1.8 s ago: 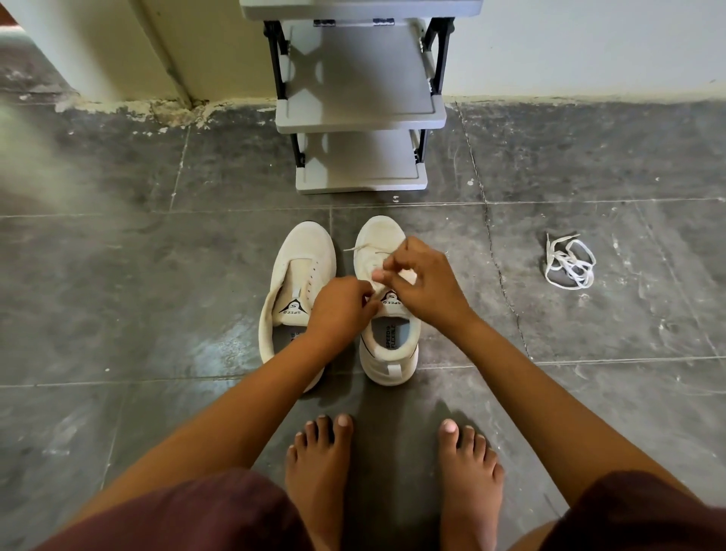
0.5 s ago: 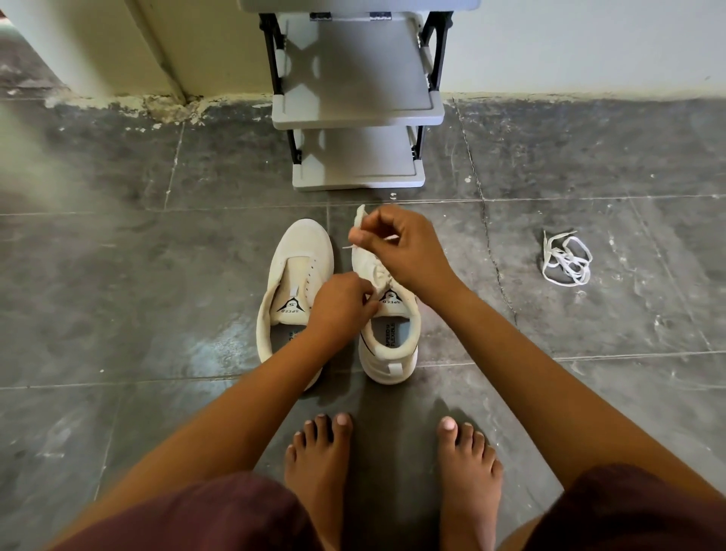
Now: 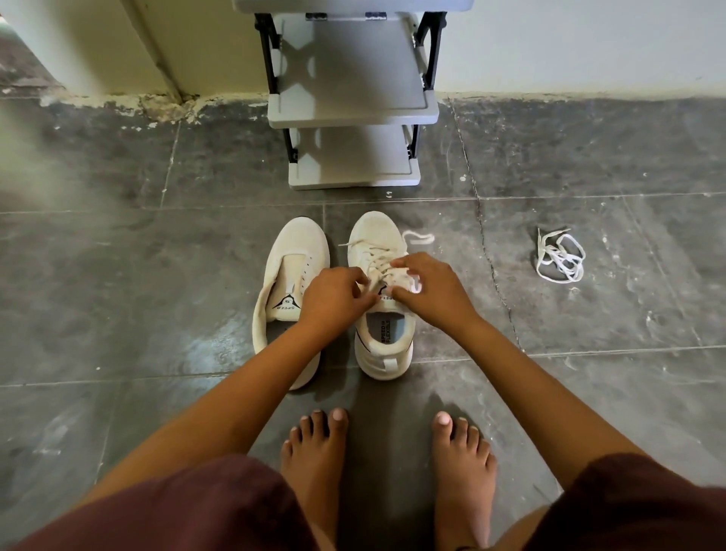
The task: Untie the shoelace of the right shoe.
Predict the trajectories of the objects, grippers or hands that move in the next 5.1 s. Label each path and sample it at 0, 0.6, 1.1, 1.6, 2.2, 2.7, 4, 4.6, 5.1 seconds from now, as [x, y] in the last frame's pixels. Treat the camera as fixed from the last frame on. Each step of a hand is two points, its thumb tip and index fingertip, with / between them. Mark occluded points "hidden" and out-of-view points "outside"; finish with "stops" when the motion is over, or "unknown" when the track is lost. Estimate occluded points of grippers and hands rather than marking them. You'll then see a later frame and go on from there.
white shoelace: [386, 264] [388, 259] [388, 260] [392, 259] [391, 262] [400, 259] [392, 249] [404, 252] [395, 263]
left hand: [378, 289]/[368, 278] [366, 283]/[377, 263] [373, 274]/[369, 270] [384, 274]/[379, 265] [386, 278]/[389, 266] [401, 249]/[402, 258] [402, 227]/[394, 231] [402, 244]/[400, 246] [380, 271]/[374, 270]
right hand: [390, 285]/[393, 258] [398, 301]/[396, 273] [395, 301]/[393, 271] [396, 302]/[395, 270] [399, 305]/[394, 270] [399, 304]/[398, 265] [394, 300]/[392, 268] stops

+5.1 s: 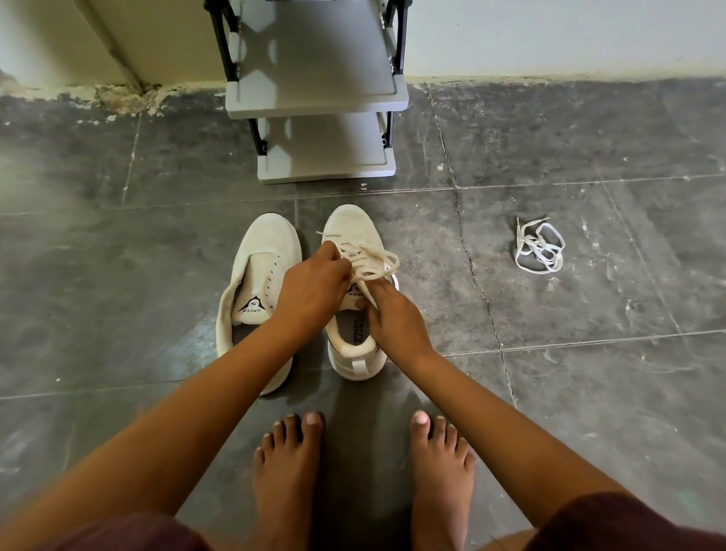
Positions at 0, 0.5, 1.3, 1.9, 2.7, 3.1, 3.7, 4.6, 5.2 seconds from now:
white shoelace: [366, 260] [363, 260] [350, 255] [348, 253] [347, 253] [340, 249] [337, 247] [346, 248] [349, 253]
left hand: [351, 269]/[346, 269] [354, 271]/[351, 270] [322, 273]/[316, 281] [333, 279]/[324, 286] [336, 280]/[323, 287] [333, 283]/[321, 290] [335, 282]/[323, 293] [345, 278]/[338, 278] [341, 281]/[333, 281]
right hand: [368, 300]/[361, 269] [370, 298]/[364, 269] [384, 286]/[374, 257] [358, 279]/[355, 267] [347, 274]/[353, 263] [337, 243]/[340, 242] [347, 247]/[349, 249] [348, 238]/[349, 237] [353, 274]/[358, 271]

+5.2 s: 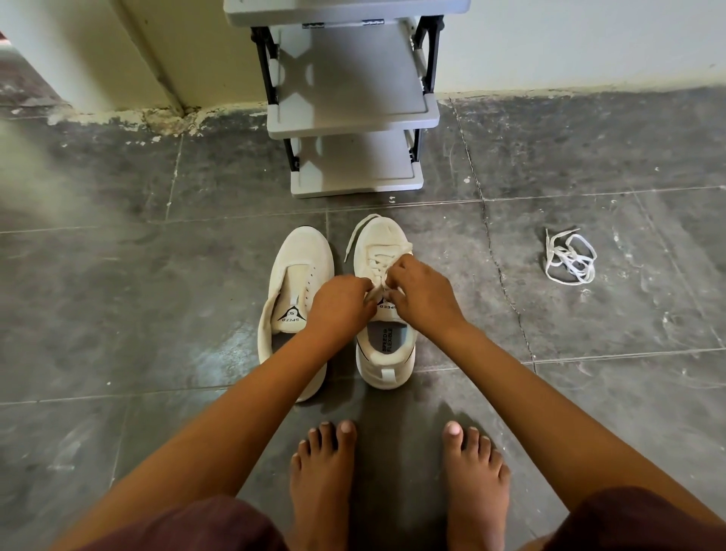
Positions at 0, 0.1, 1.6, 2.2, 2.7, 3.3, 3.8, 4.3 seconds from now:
left hand: [375, 292]/[366, 292] [374, 292]/[366, 293] [375, 294]/[364, 294] [376, 294]/[365, 292] [374, 294]/[364, 295] [360, 286]/[362, 275] [377, 287]/[373, 276] [389, 273]/[388, 264]
right hand: [387, 285]/[391, 283] [385, 277]/[392, 279] [397, 286]/[400, 282] [406, 285]/[410, 282] [383, 278]/[381, 277] [412, 287]/[417, 256] [389, 309]/[401, 274] [385, 309]/[395, 274]

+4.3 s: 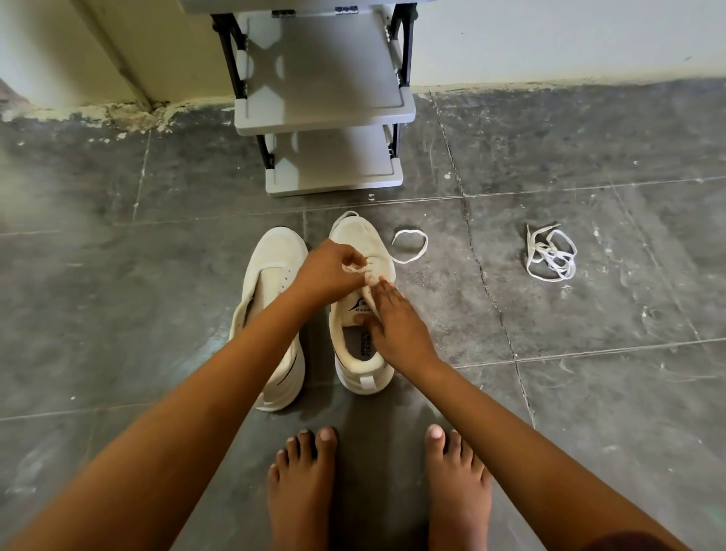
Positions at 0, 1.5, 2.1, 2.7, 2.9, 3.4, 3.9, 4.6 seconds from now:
left hand: [367, 274]/[365, 265] [359, 272]/[352, 265] [361, 278]/[356, 266] [361, 270]/[354, 253] [358, 274]/[353, 272] [358, 281]/[356, 270] [371, 266]/[370, 267] [339, 290]/[336, 287]
right hand: [364, 312]/[373, 275] [368, 311]/[373, 272] [364, 310]/[373, 272] [363, 310]/[371, 273] [366, 310]/[373, 273] [367, 311]/[373, 274] [364, 308]/[371, 273] [385, 295]/[384, 261]

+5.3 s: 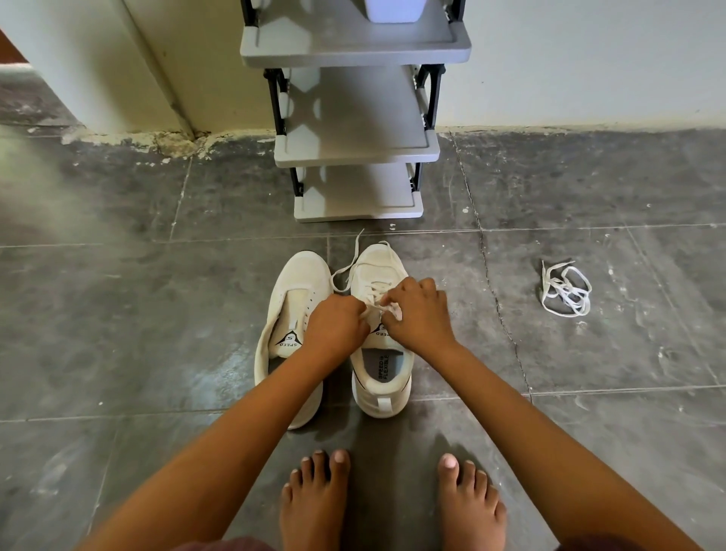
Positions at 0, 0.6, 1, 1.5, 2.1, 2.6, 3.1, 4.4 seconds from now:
white shoelace: [378, 295] [379, 285] [375, 293] [375, 288] [372, 277] [369, 289] [379, 301] [365, 287]
left hand: [363, 315]/[354, 321] [361, 317]/[353, 325] [364, 312]/[356, 324] [365, 316]/[356, 320] [366, 317]/[355, 325] [371, 318]/[368, 298] [372, 319]/[366, 316] [371, 319]/[362, 319]
right hand: [386, 309]/[381, 297] [384, 280]/[383, 271] [384, 302]/[386, 294] [382, 295]/[383, 275] [371, 264]/[374, 263] [386, 304]/[388, 298] [384, 317]/[385, 299] [380, 282]/[379, 281]

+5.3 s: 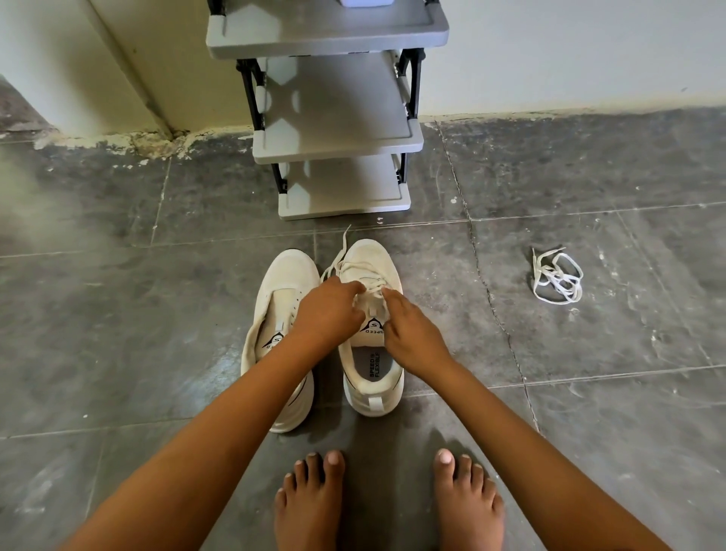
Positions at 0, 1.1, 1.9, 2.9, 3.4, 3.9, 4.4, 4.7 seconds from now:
white shoelace: [365, 279] [371, 287] [370, 280] [372, 287] [373, 288] [379, 288] [374, 288] [379, 282]
left hand: [360, 302]/[364, 279] [361, 284]/[359, 289] [382, 254]/[380, 263] [364, 296]/[360, 291] [367, 283]/[361, 284] [383, 285]/[378, 289] [362, 293]/[359, 292] [384, 273]/[381, 282]
right hand: [384, 317]/[381, 283] [361, 334]/[381, 297] [353, 339]/[381, 296] [357, 336]/[383, 294] stops

